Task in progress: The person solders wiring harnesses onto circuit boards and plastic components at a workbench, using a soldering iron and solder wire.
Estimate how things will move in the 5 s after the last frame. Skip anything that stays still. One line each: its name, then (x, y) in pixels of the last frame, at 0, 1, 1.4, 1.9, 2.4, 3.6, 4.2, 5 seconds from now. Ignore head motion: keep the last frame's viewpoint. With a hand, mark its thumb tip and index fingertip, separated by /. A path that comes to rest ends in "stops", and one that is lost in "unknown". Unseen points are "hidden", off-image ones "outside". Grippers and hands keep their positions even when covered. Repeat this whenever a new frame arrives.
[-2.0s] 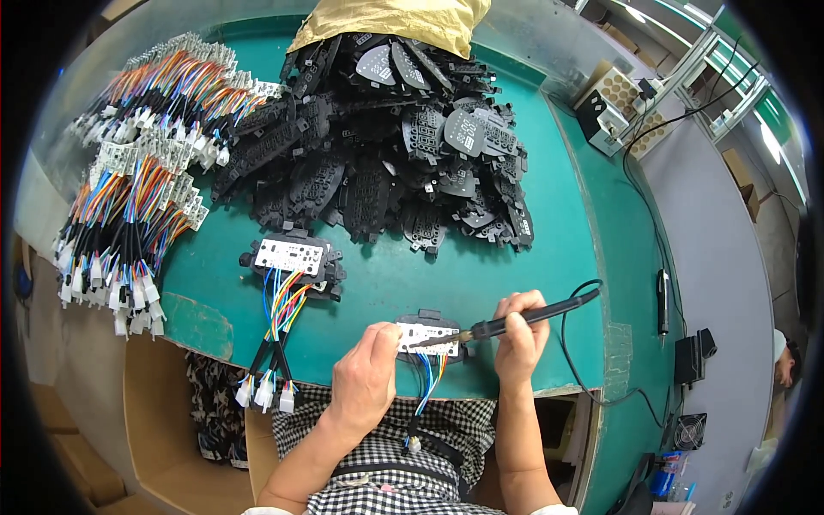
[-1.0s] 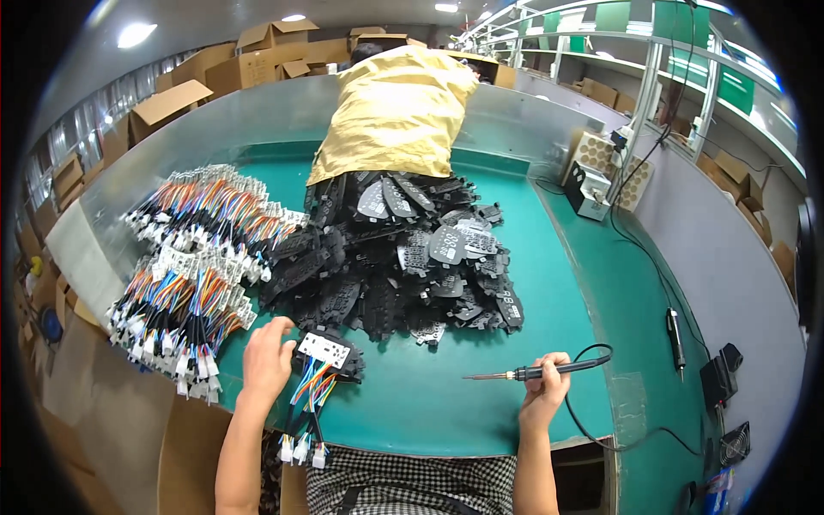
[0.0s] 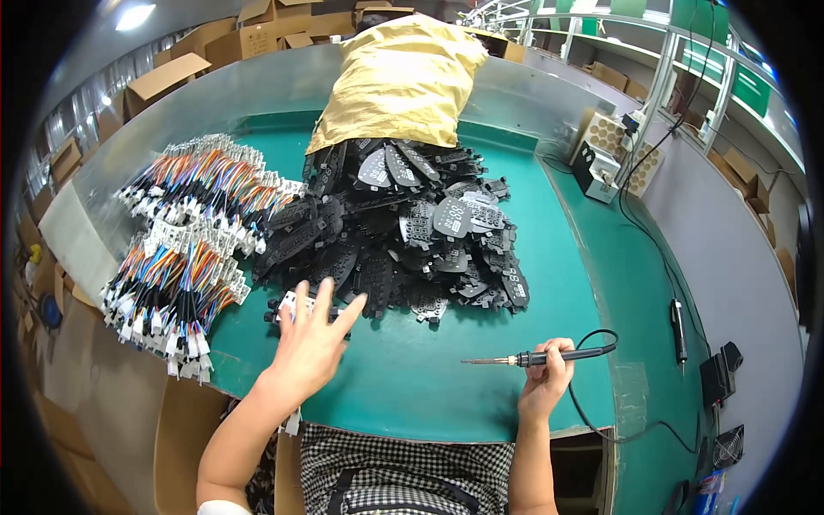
black soldering iron: (537, 358) (531, 365) (500, 377) (493, 376) (494, 378) (517, 359) (512, 362) (528, 362)
white circuit board with colored wires: hidden hidden hidden hidden hidden (177, 238) (95, 263) (424, 395)
left hand: (332, 343)/(358, 298) (442, 414)/(437, 391) (409, 412)/(408, 385) (409, 410)/(407, 375) (408, 412)/(407, 377) (172, 253)/(173, 225) (116, 291)/(106, 233) (445, 417)/(430, 390)
right hand: (553, 347)/(552, 350) (548, 352)/(546, 354) (505, 366)/(512, 365) (495, 368)/(503, 367) (495, 371)/(503, 369) (537, 340)/(536, 345) (527, 343)/(531, 348) (542, 347)/(541, 352)

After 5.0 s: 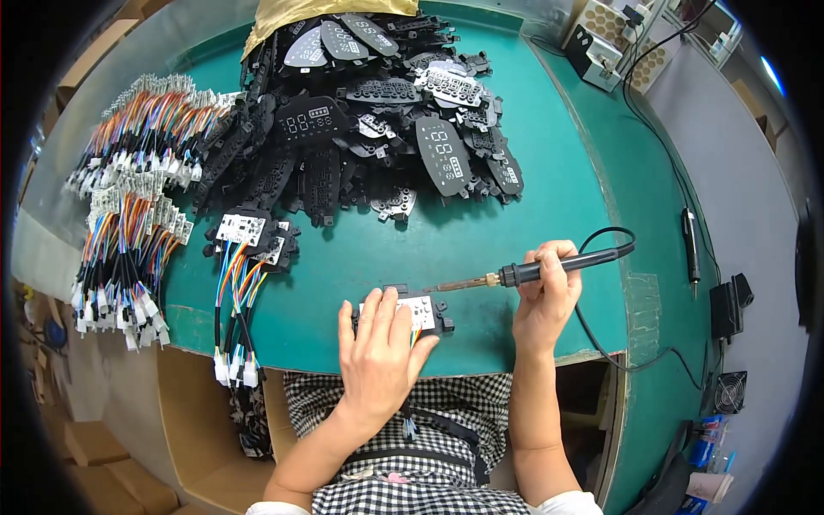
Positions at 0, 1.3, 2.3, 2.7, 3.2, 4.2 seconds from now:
black soldering iron: (528, 272) (524, 274) (521, 274) (518, 281) (506, 293) (498, 296)
white circuit board with colored wires: (402, 314) (402, 320) (390, 318) (385, 315) stops
left hand: (428, 341)/(406, 310) (376, 346)/(395, 314) (352, 339)/(376, 317) (399, 356)/(385, 316) (396, 351)/(400, 329) (404, 353)/(397, 329)
right hand: (546, 251)/(545, 258) (543, 253)/(542, 257) (540, 253)/(539, 258) (536, 260)/(535, 264) (512, 278)/(522, 277) (501, 286)/(514, 281)

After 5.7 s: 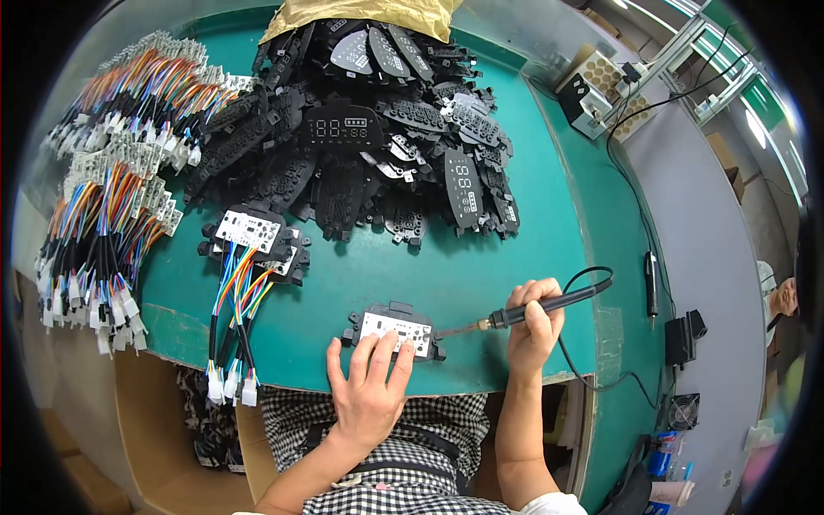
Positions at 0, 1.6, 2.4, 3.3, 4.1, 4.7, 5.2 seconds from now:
black soldering iron: (515, 315) hidden (458, 295) (459, 295) (467, 298) (460, 310) (463, 311)

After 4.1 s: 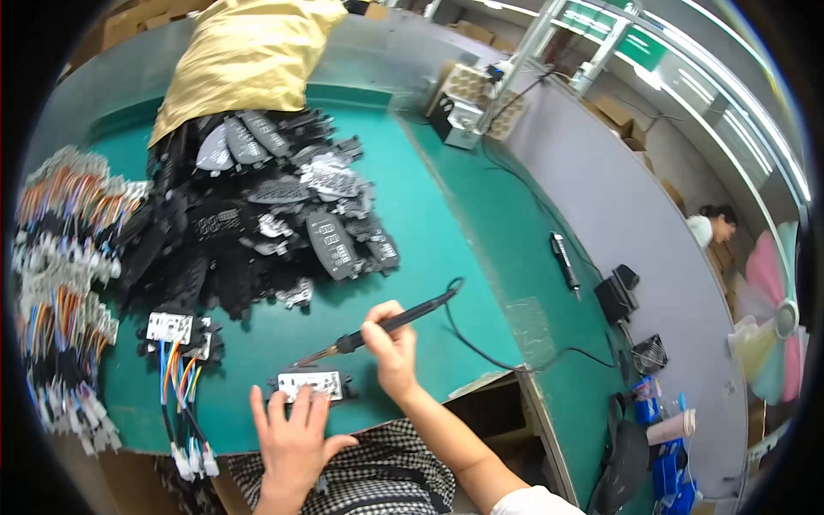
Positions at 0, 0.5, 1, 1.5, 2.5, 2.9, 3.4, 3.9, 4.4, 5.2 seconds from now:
black soldering iron: (367, 335) (364, 347) (367, 347) (365, 346) (365, 346) (399, 330) (437, 310) (445, 310) (425, 324) (392, 344)
black plastic display housing: (310, 384) (314, 378) (316, 379) (316, 380) (319, 381) (320, 381) (172, 311) (168, 304) stops
white circuit board with colored wires: (309, 386) (313, 381) (315, 381) (316, 382) (318, 383) (319, 383) (171, 313) (167, 306) stops
black plastic display housing: (233, 283) (233, 283) (233, 283) (233, 283) (233, 283) (233, 283) (233, 283) (243, 277) (323, 380) (327, 379)
left hand: (350, 438)/(321, 398) (291, 391)/(287, 376) stops
right hand: (368, 325)/(374, 326) (362, 340)/(369, 337) (364, 339)/(371, 334) (363, 337)/(370, 333) (361, 339)/(368, 333) (409, 316)/(413, 314) (454, 295)/(452, 300) (463, 296)/(460, 300) (436, 310)/(438, 307) (390, 335)/(398, 333)

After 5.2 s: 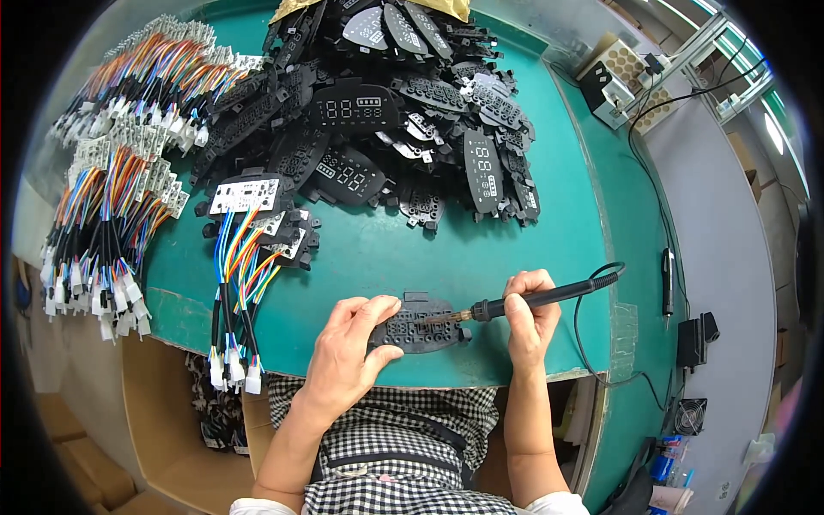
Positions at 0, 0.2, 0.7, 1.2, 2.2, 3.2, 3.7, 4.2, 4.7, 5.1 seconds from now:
black soldering iron: (503, 306) (504, 310) (494, 301) (550, 291) (538, 286) (546, 294) (543, 295) (538, 311) (528, 315) (527, 317)
white circuit board with colored wires: hidden hidden hidden hidden (60, 300) (414, 322) stops
left hand: (395, 352)/(393, 304) (397, 355)/(394, 305) (391, 349)/(387, 301) (122, 247)/(107, 212) (105, 386)/(67, 332) (383, 342)/(401, 317) (380, 341)/(402, 321) (441, 384)/(421, 331) stops
right hand: (506, 296)/(514, 296) (507, 299)/(514, 298) (499, 289)/(508, 292) (574, 274)/(568, 280) (556, 271)/(557, 274) (566, 279)/(562, 278) (566, 280)/(560, 279) (551, 299)/(553, 298) (536, 306)/(542, 303) (536, 307)/(543, 304)

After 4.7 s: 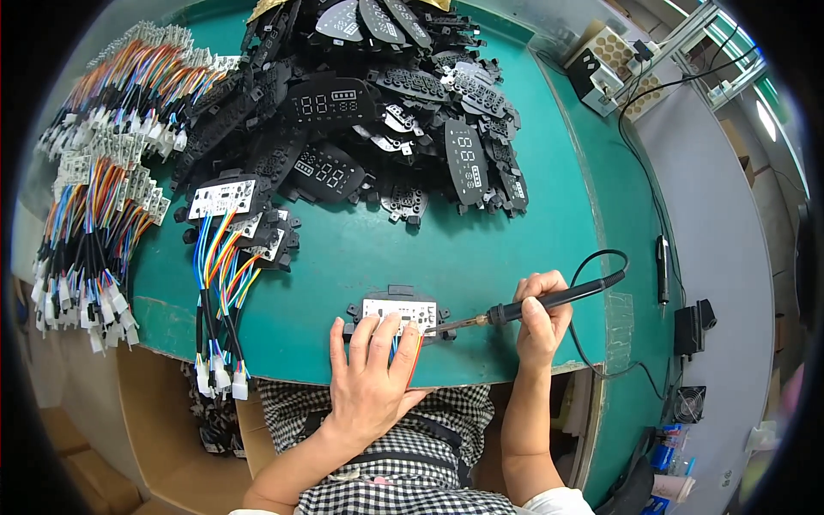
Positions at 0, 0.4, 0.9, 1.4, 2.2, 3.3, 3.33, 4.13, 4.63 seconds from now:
black soldering iron: (518, 309) (516, 312) (516, 312) (516, 311) (512, 286) (508, 289) stops
right hand: (526, 299)/(532, 296) (525, 301)/(533, 297) (524, 304)/(532, 299) (522, 303)/(529, 299) (521, 275)/(524, 273) (514, 279)/(518, 277) stops

